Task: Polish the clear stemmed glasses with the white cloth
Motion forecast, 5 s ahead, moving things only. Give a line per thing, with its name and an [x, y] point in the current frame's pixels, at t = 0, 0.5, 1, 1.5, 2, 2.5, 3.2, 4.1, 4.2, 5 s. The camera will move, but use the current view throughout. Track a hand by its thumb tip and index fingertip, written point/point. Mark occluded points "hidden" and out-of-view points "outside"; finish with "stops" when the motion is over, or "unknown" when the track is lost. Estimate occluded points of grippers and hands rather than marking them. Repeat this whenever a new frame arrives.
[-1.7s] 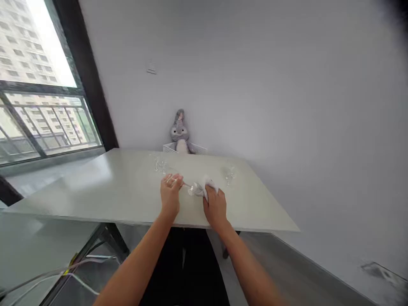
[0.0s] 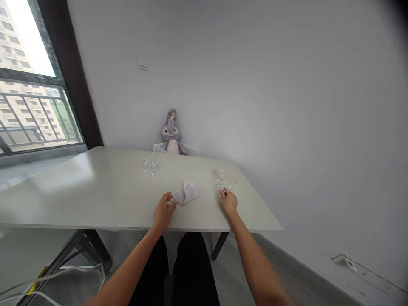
white cloth: [186, 194] [186, 194] [186, 194] [186, 194] [186, 194] [184, 193] [198, 193] [180, 195] [180, 200] [187, 212]
clear stemmed glass: [152, 167] [152, 167] [152, 167] [152, 167] [152, 167] [151, 166] [165, 173] [173, 188] [173, 190] [180, 191]
left hand: [175, 201]/[172, 193] [172, 204]/[172, 198] [172, 205]/[173, 199] [173, 205]/[173, 199] [148, 174]/[151, 175] [143, 164]/[150, 164] [160, 172]/[161, 174] [178, 191]/[175, 184] [180, 195]/[178, 186] [183, 200]/[185, 188]
right hand: [222, 191]/[222, 195] [221, 187]/[221, 191] [225, 186]/[225, 189] [224, 186]/[224, 186] [202, 195]/[201, 196] [196, 199]/[193, 198] [210, 187]/[207, 180] [179, 199]/[178, 192] [178, 203]/[177, 202] [192, 197]/[184, 197]

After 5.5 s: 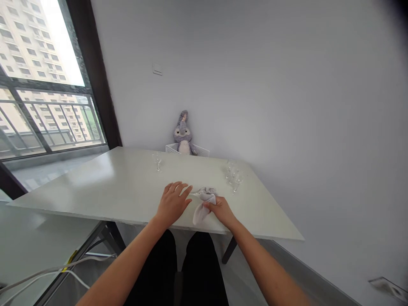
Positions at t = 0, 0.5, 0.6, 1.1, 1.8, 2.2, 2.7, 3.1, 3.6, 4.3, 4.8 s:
white cloth: [205, 202] [216, 193] [223, 187] [198, 193] [197, 192] [202, 196] [194, 199] [200, 216] [199, 203] [209, 208] [218, 213]
clear stemmed glass: [199, 194] [199, 197] [192, 194] [196, 194] [202, 183] [201, 181] [184, 187] [192, 198] [186, 197] [198, 212] [195, 209]
left hand: [190, 200]/[189, 190] [185, 203]/[182, 210] [182, 199]/[180, 208] [192, 205]/[192, 201] [194, 202]/[195, 185] [192, 193]/[188, 182] [192, 187]/[183, 182] [198, 205]/[194, 186] [192, 196]/[181, 188] [208, 221]/[196, 201] [202, 214]/[193, 198]
right hand: [204, 204]/[201, 203] [217, 202]/[211, 198] [220, 196]/[214, 189] [198, 195]/[195, 196] [200, 188]/[197, 187] [200, 190]/[199, 191] [192, 204]/[191, 199] [195, 217]/[193, 213] [199, 208]/[198, 196] [202, 216]/[203, 207] [212, 216]/[210, 213]

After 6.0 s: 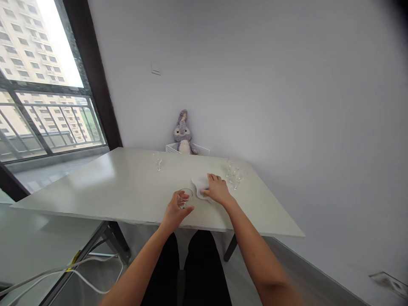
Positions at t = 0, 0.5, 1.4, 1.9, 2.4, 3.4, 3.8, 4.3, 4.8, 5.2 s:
white cloth: [202, 187] [203, 190] [203, 190] [201, 187] [199, 191] [207, 198] [213, 210] [218, 224] [191, 201] [189, 207]
clear stemmed glass: [185, 199] [213, 190] [240, 188] [236, 187] stops
clear stemmed glass: [159, 162] [159, 162] [159, 162] [159, 162] [158, 158] [175, 182] [176, 190] [174, 192] [178, 188] [179, 191]
left hand: [191, 205]/[184, 194] [203, 209]/[196, 188] [178, 201]/[178, 199] [153, 171]/[157, 171] [149, 160]/[157, 161] [175, 182]/[177, 178] [176, 188]/[178, 184] [175, 188]/[177, 185] [182, 186]/[181, 182] [184, 191]/[183, 186]
right hand: [204, 189]/[206, 175] [210, 201]/[208, 201] [241, 195]/[242, 193] [201, 201]/[200, 195] [196, 205]/[200, 191] [217, 194]/[217, 191] [221, 205]/[221, 204] [227, 206]/[226, 208] [192, 197]/[194, 186] [193, 199]/[189, 198]

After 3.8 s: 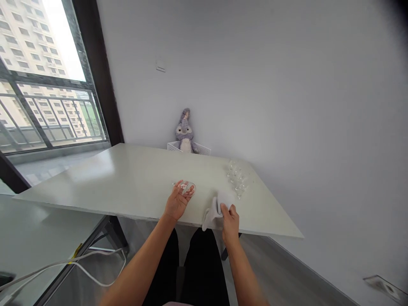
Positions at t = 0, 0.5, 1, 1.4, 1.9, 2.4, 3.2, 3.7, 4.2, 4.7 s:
white cloth: [217, 209] [223, 223] [196, 199] [194, 205] [194, 210] [194, 220] [202, 208] [202, 212] [201, 222] [206, 219]
clear stemmed glass: [186, 188] [186, 188] [188, 186] [188, 189] [194, 194] [195, 193] [198, 199] [200, 199] [202, 200] [209, 201]
left hand: [180, 186]/[182, 182] [180, 186]/[181, 183] [186, 185]/[185, 180] [188, 189]/[187, 184] [192, 192]/[193, 186] [196, 198]/[197, 186] [198, 196]/[201, 192] [202, 202]/[205, 194] [202, 203]/[205, 193] [197, 201]/[205, 195]
right hand: [224, 204]/[224, 203] [232, 205]/[229, 207] [196, 196]/[198, 185] [197, 197]/[193, 196] [194, 211]/[195, 195] [200, 205]/[197, 200] [196, 216]/[193, 207] [201, 214]/[199, 207] [205, 210]/[203, 205] [210, 207]/[208, 206]

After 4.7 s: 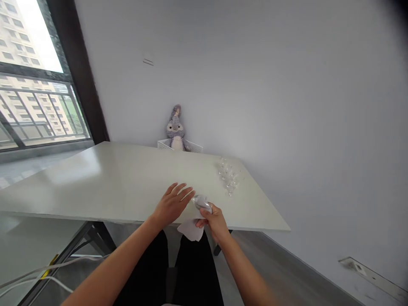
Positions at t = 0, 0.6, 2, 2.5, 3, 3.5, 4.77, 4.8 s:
white cloth: [195, 221] [200, 213] [208, 216] [213, 202] [210, 227] [209, 226] [205, 233] [205, 234]
clear stemmed glass: [198, 201] [192, 214] [197, 201] [198, 205] [198, 218] [202, 212] [198, 229] [197, 229]
left hand: [186, 202]/[195, 195] [186, 219]/[186, 217] [190, 209]/[189, 198] [189, 214]/[190, 200] [191, 225]/[194, 211] [187, 213]/[195, 204] [186, 220]/[198, 215] [186, 221]/[198, 216]
right hand: [201, 208]/[198, 206] [205, 218]/[195, 218] [216, 191]/[205, 197] [214, 192]/[210, 186] [208, 215]/[198, 212] [204, 211]/[199, 212] [202, 247]/[195, 231] [200, 250]/[192, 233]

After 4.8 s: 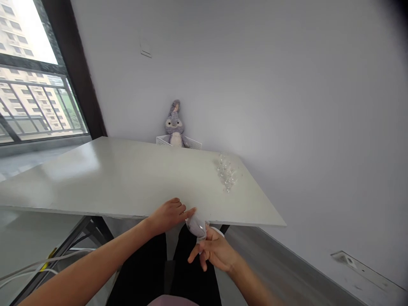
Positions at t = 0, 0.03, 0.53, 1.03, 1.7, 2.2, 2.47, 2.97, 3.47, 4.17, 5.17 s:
white cloth: [202, 228] [202, 229] [210, 228] [212, 211] [207, 223] [196, 218] [190, 216] [189, 209] [212, 235] [181, 256] [222, 203]
clear stemmed glass: [195, 224] [194, 224] [189, 230] [190, 215] [194, 212] [195, 193] [194, 190] [188, 190] [189, 209] [188, 221] [179, 188]
left hand: [184, 215]/[196, 210] [184, 216]/[195, 211] [183, 239]/[187, 235] [183, 221]/[184, 221] [189, 217]/[191, 211] [191, 205]/[191, 195] [193, 209]/[197, 202] [191, 198]/[179, 180] [180, 200]/[193, 187] [197, 229]/[182, 205] [187, 192]/[175, 177]
right hand: [200, 241]/[192, 225] [197, 244]/[190, 227] [198, 237]/[192, 239] [213, 215]/[204, 208] [199, 196]/[201, 205] unknown

